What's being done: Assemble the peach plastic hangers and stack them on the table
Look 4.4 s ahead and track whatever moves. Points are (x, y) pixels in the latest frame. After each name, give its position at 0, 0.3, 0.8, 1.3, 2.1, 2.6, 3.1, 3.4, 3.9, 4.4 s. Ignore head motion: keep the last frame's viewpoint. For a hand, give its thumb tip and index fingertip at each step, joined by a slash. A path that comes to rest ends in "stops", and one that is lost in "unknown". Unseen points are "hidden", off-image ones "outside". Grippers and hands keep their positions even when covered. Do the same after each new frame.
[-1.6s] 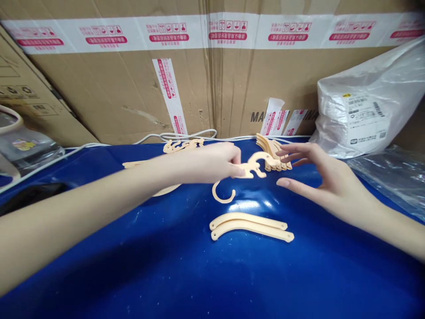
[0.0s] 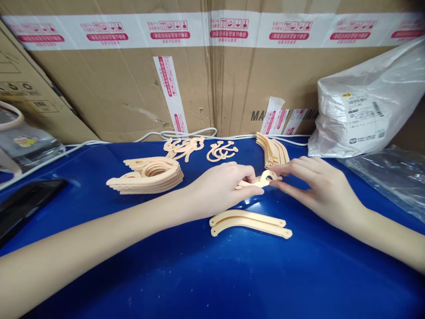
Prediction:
small peach plastic clip: (258, 183) (255, 185) (250, 189) (251, 189) (250, 184) stops
small peach plastic clip: (260, 179) (253, 179) (250, 186) (251, 186) (251, 182) stops
left hand: (263, 189)/(252, 192) (241, 183)/(242, 174) (204, 193)/(208, 194) (205, 194)/(202, 195) (204, 195)/(201, 197) (204, 195)/(203, 197) stops
right hand: (276, 183)/(271, 175) (278, 182)/(274, 179) (276, 187)/(266, 186) (272, 188)/(267, 185) (268, 181)/(264, 181) (268, 181)/(264, 180) (268, 181)/(264, 179) (272, 191)/(262, 184) (270, 206)/(256, 201) (271, 205)/(259, 202)

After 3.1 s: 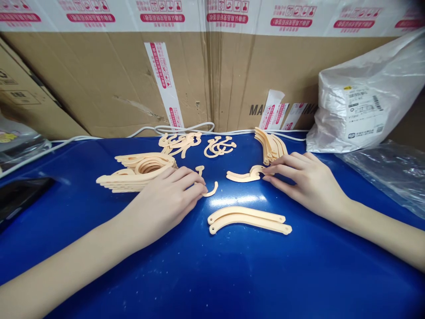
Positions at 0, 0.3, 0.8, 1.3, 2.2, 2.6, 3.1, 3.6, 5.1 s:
peach plastic hanger hook: (203, 189) (203, 190) (203, 189) (214, 197) (239, 214) (248, 235) (248, 236) (249, 195) (245, 171)
right hand: (270, 177)/(265, 175) (273, 188)/(263, 180) (271, 203)/(257, 198) (273, 202)/(260, 199) (281, 210)/(266, 188) (274, 236)/(254, 209) (276, 243)/(269, 234) (269, 233)/(271, 219) (244, 190)/(248, 188)

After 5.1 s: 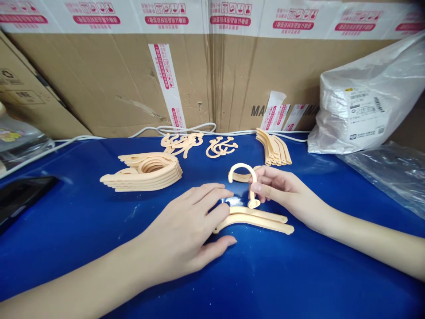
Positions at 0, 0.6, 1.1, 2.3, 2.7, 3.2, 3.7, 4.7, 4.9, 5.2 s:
peach plastic hanger hook: (250, 170) (250, 170) (254, 167) stops
peach curved hanger arm: (250, 220) (255, 223) (205, 227) (192, 213) (199, 202) (211, 206) (215, 208) (217, 209) (216, 209) (214, 208)
left hand: (232, 234)/(221, 229) (228, 211)/(220, 208) (206, 167)/(207, 169) (219, 192)/(184, 223) (210, 196)/(195, 212) (222, 203)/(213, 209) (224, 208)/(216, 218) (229, 212)/(230, 209) (230, 210)/(230, 205) (230, 209)/(230, 201)
right hand: (250, 188)/(252, 187) (250, 187)/(253, 187) (253, 183)/(254, 184) (253, 182)/(255, 184) (254, 182)/(256, 184) (255, 183)/(255, 180) (254, 187)/(251, 173) (252, 188)/(250, 177) stops

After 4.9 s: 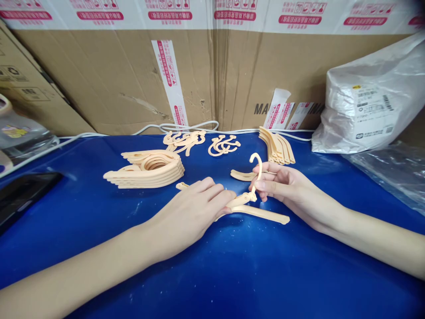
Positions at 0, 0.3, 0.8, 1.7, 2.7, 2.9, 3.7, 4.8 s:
peach plastic hanger hook: (260, 164) (259, 164) (259, 166) (259, 164) (258, 167) (257, 167) (257, 166) (208, 153)
peach curved hanger arm: (218, 206) (215, 205) (216, 207) (216, 203) (217, 205) (216, 205) (209, 201) (183, 214)
left hand: (232, 208)/(232, 203) (233, 207)/(232, 199) (229, 207)/(230, 201) (234, 205)/(228, 202) (230, 207)/(229, 205) (230, 207)/(228, 204) (223, 203)/(223, 201) (212, 172)/(220, 182)
right hand: (254, 185)/(252, 175) (253, 185)/(253, 176) (251, 186)/(253, 164) (255, 181)/(254, 161) (251, 186)/(250, 163) (250, 185)/(250, 163) (250, 186)/(252, 162) (255, 204)/(252, 207)

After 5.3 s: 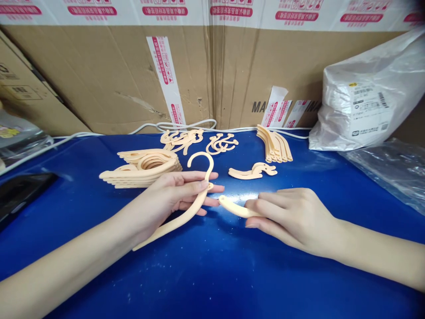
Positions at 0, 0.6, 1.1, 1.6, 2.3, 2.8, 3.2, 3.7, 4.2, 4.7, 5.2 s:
peach plastic hanger hook: (209, 159) (223, 170) (225, 173) (224, 169) (231, 173) (234, 177) (240, 181) (239, 180) (242, 183) (251, 176) (246, 195)
peach curved hanger arm: (179, 222) (182, 234) (184, 237) (186, 234) (188, 230) (196, 222) (178, 213) (177, 211) (202, 231) (235, 228) (245, 218)
peach curved hanger arm: (248, 213) (248, 211) (249, 213) (248, 220) (247, 220) (249, 220) (252, 212) (246, 195) (254, 197) (266, 178) (257, 186)
left hand: (214, 181)/(219, 176) (223, 197)/(232, 191) (226, 203)/(232, 200) (226, 203)/(233, 199) (225, 203)/(235, 206) (226, 204)/(218, 227) (228, 225)/(209, 225) (225, 220)/(202, 225) (234, 247)/(224, 236) (233, 232)/(231, 223) (225, 215)/(232, 208)
right hand: (249, 221)/(251, 215) (247, 214)/(249, 206) (247, 214)/(251, 208) (247, 223)/(251, 217) (246, 224)/(250, 219) (248, 228)/(253, 222) (248, 221)/(254, 200) (256, 230)/(248, 209) (258, 222)/(249, 209) (267, 191)/(265, 191) (265, 190)/(261, 186)

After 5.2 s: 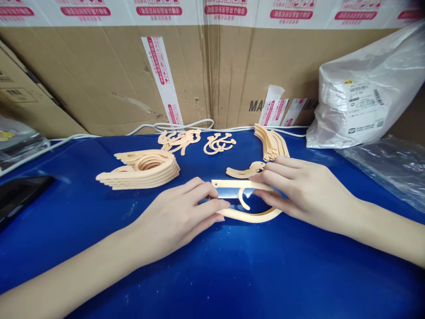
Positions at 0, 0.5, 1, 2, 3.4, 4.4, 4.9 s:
peach plastic hanger hook: (241, 193) (244, 194) (245, 192) (243, 191) (246, 196) (249, 192) (252, 184)
peach curved hanger arm: (240, 216) (242, 210) (242, 210) (244, 207) (240, 209) (250, 214) (249, 214)
peach curved hanger arm: (252, 184) (251, 184) (251, 184) (252, 181) (249, 183) (256, 182) (260, 173)
small peach plastic clip: (247, 174) (247, 174) (247, 174) (248, 173) (244, 189) (212, 201) (212, 210)
small peach plastic clip: (248, 171) (248, 171) (248, 171) (249, 170) (253, 161) stops
left hand: (221, 214)/(227, 207) (218, 213)/(232, 209) (222, 215)/(233, 212) (219, 212)/(228, 208) (216, 212)/(227, 206) (209, 206)/(203, 212) (214, 216)/(207, 219)
right hand: (260, 188)/(256, 184) (260, 185)/(250, 181) (259, 184)/(250, 181) (264, 166)/(259, 161) (260, 185)/(262, 188) (249, 215)/(254, 214) (253, 218)/(249, 213)

